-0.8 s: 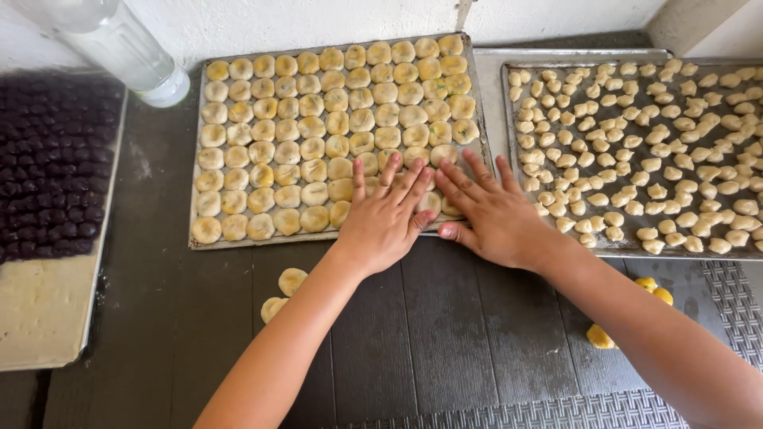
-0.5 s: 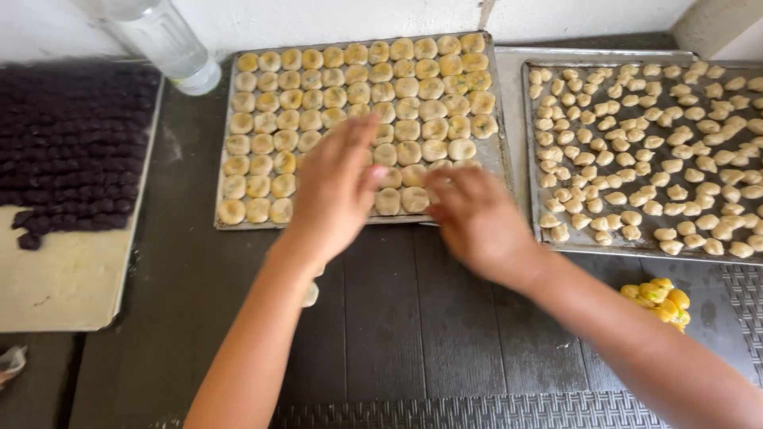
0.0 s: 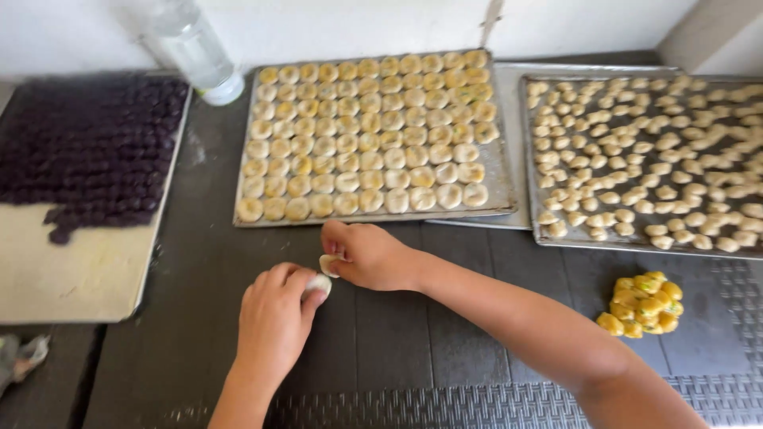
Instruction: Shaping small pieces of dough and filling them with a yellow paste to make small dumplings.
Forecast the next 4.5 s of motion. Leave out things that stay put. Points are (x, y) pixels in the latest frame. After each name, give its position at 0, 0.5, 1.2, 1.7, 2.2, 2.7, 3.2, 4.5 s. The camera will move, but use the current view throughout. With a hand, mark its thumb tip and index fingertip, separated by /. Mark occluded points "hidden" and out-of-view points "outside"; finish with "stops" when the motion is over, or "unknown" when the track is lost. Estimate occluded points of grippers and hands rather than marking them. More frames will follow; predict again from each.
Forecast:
flattened dough dumpling: (329, 265) (491, 156) (490, 149) (490, 149) (490, 149) (490, 149) (490, 149) hidden
flattened dough dumpling: (317, 285) (361, 259) (432, 242) (496, 168) (492, 168) (497, 168) (497, 168) hidden
flattened dough dumpling: (306, 284) (306, 284) (306, 284) (314, 286) (341, 286) (469, 246) (500, 193) (496, 193)
left hand: (317, 295)/(312, 282) (365, 266)/(372, 249) (423, 276)/(421, 225) (310, 289)/(314, 271) (348, 286)/(353, 274) (444, 281)/(444, 243) (382, 288)/(383, 268) (389, 248)/(376, 194)
right hand: (328, 264)/(334, 253) (486, 156)/(485, 147) (437, 244)/(426, 231) (493, 165)/(494, 160) (487, 171)/(496, 164) (470, 249)/(467, 238) (503, 187)/(499, 170) (457, 134)/(476, 96)

